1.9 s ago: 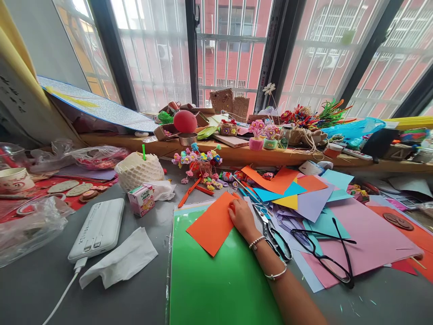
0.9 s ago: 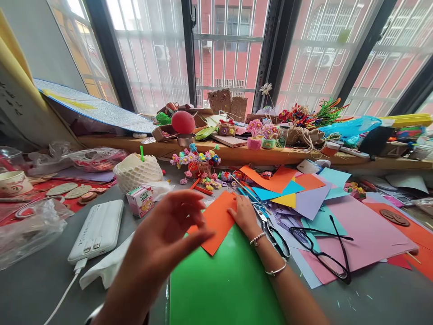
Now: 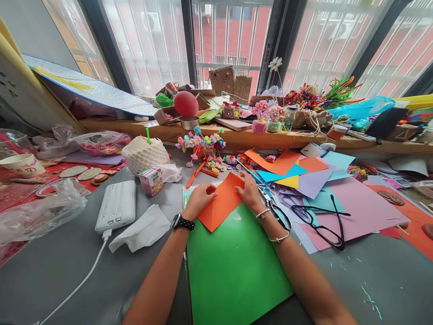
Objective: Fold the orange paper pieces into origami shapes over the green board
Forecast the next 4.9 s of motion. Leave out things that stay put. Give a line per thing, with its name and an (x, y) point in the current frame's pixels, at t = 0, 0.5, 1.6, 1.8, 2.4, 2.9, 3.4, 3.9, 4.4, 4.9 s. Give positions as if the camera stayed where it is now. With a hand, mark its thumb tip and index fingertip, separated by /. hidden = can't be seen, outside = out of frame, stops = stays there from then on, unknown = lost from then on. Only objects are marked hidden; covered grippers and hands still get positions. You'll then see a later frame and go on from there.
orange rectangular paper sheet: (221, 202) (236, 182) (224, 171) (224, 172) (233, 190) (233, 190) (232, 191) (230, 191) (228, 187) (229, 188)
left hand: (218, 194)/(217, 192) (212, 183)/(205, 179) (214, 181)/(211, 176) (212, 180)/(212, 177) (222, 186)/(224, 182) (224, 187)/(226, 183) (219, 183)/(219, 183) (218, 183)/(217, 183) stops
right hand: (236, 187)/(239, 173) (259, 166)/(259, 164) (223, 187)/(214, 180) (219, 190)/(212, 183) (238, 175)/(236, 176) (238, 177)/(238, 177) (236, 178)/(235, 177) (234, 182)/(233, 181) (235, 181)/(234, 181) (236, 181)/(239, 183)

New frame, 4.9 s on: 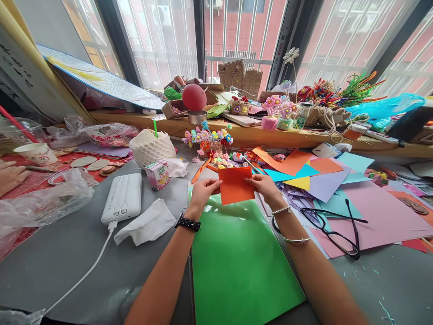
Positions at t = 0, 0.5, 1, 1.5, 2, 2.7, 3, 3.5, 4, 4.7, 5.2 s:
orange rectangular paper sheet: (236, 185) (233, 180) (233, 179) (230, 177) (233, 174) (242, 182) (242, 186) (247, 195) (239, 218) (242, 213) (242, 215)
left hand: (224, 182)/(222, 183) (221, 179)/(219, 180) (220, 178)/(219, 179) (218, 176)/(217, 177) (219, 176)/(218, 176) (228, 182)/(226, 184) (224, 179)/(222, 179) (231, 188)/(229, 189) (234, 193)/(231, 195) stops
right hand: (244, 179)/(247, 181) (246, 175)/(247, 177) (245, 176)/(246, 178) (245, 177)/(247, 181) (245, 175)/(248, 181) (253, 169)/(254, 171) (251, 172)/(253, 175) (250, 177)/(251, 179) (236, 192)/(238, 196) stops

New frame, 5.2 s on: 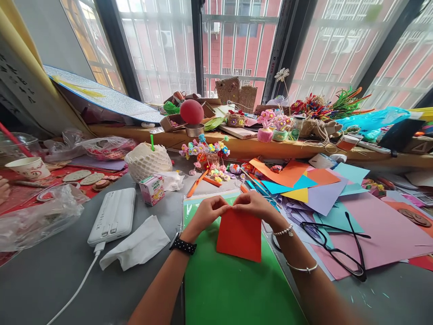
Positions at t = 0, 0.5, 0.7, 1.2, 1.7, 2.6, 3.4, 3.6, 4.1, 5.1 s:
orange rectangular paper sheet: (240, 233) (234, 231) (232, 229) (235, 229) (246, 223) (240, 225) (243, 226) (248, 220) (236, 226) (244, 229)
left hand: (231, 206)/(227, 211) (229, 207)/(228, 211) (227, 205)/(226, 209) (229, 205)/(228, 210) (227, 200)/(227, 200) (230, 204)/(229, 208) (228, 203)/(228, 208) (225, 198)/(226, 201) (226, 204)/(224, 207) (228, 207)/(227, 211)
right hand: (233, 207)/(234, 211) (240, 208)/(239, 211) (251, 208)/(251, 211) (233, 207)/(233, 211) (244, 204)/(243, 207) (257, 205)/(257, 210) (238, 202)/(238, 207) (243, 199)/(243, 203) (242, 204)/(241, 209) (238, 206)/(237, 209)

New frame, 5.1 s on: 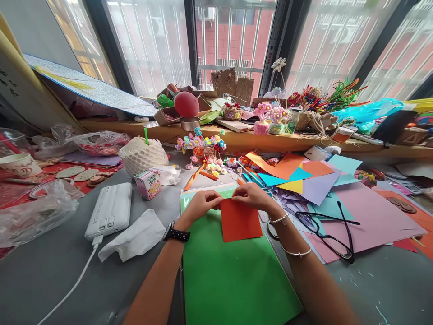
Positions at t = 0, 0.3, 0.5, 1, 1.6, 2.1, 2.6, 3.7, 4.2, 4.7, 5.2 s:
orange rectangular paper sheet: (240, 219) (243, 216) (238, 219) (236, 213) (238, 217) (234, 216) (232, 219) (222, 192) (223, 181) (224, 189) (227, 194)
left hand: (224, 199)/(224, 203) (223, 195)/(224, 196) (226, 199)/(227, 203) (222, 196)/(223, 201) (220, 194)/(221, 195) (224, 197)/(225, 202) (224, 197)/(225, 201) (208, 183)/(208, 182) (207, 181)/(206, 181) (212, 184)/(212, 183) (223, 191)/(223, 180)
right hand: (234, 198)/(233, 202) (237, 196)/(236, 199) (233, 197)/(232, 200) (248, 186)/(247, 190) (237, 196)/(236, 200) (247, 194)/(247, 199) (230, 198)/(230, 201) (249, 178)/(247, 182) (234, 186)/(234, 189) (242, 188)/(240, 192) (226, 190)/(230, 192)

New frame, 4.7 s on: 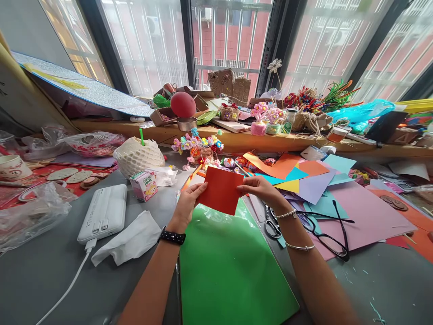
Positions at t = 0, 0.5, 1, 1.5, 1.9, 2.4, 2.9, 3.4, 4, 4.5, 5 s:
orange rectangular paper sheet: (221, 190) (224, 195) (219, 192) (225, 190) (232, 188) (232, 186) (235, 183) (237, 183) (238, 182) (238, 183) (236, 214)
left hand: (209, 185)/(209, 184) (220, 192)/(220, 180) (213, 188)/(214, 181) (220, 188)/(217, 182) (230, 190)/(226, 179) (227, 182)/(227, 181) (233, 179)/(231, 180) (233, 179)/(232, 180) (234, 180)/(232, 181) (234, 179)/(232, 182) (229, 192)/(233, 196)
right hand: (238, 189)/(237, 192) (223, 190)/(227, 192) (233, 182)/(235, 186) (236, 182)/(237, 174) (240, 178)/(237, 178) (238, 180)/(236, 182) (238, 178)/(236, 180) (239, 177)/(236, 179) (240, 177)/(235, 179) (240, 176)/(235, 178) (239, 192)/(237, 194)

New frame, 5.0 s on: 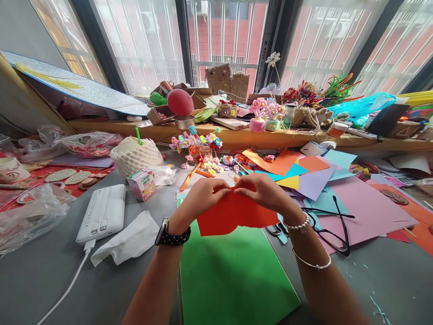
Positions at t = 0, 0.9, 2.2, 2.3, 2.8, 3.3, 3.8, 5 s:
orange rectangular paper sheet: (235, 212) (241, 221) (243, 216) (245, 214) (246, 215) (247, 216) (234, 224) (232, 223)
left hand: (228, 189)/(233, 193) (233, 193)/(235, 200) (236, 197)/(236, 199) (235, 195)/(236, 197) (237, 193)/(237, 197) (238, 194)/(238, 198) (233, 204)/(228, 210) (231, 198)/(228, 205)
right hand: (238, 190)/(236, 192) (241, 194)/(240, 199) (241, 197)/(241, 200) (242, 195)/(241, 197) (242, 193)/(240, 196) (244, 193)/(241, 197) (232, 201)/(233, 204) (231, 194)/(233, 201)

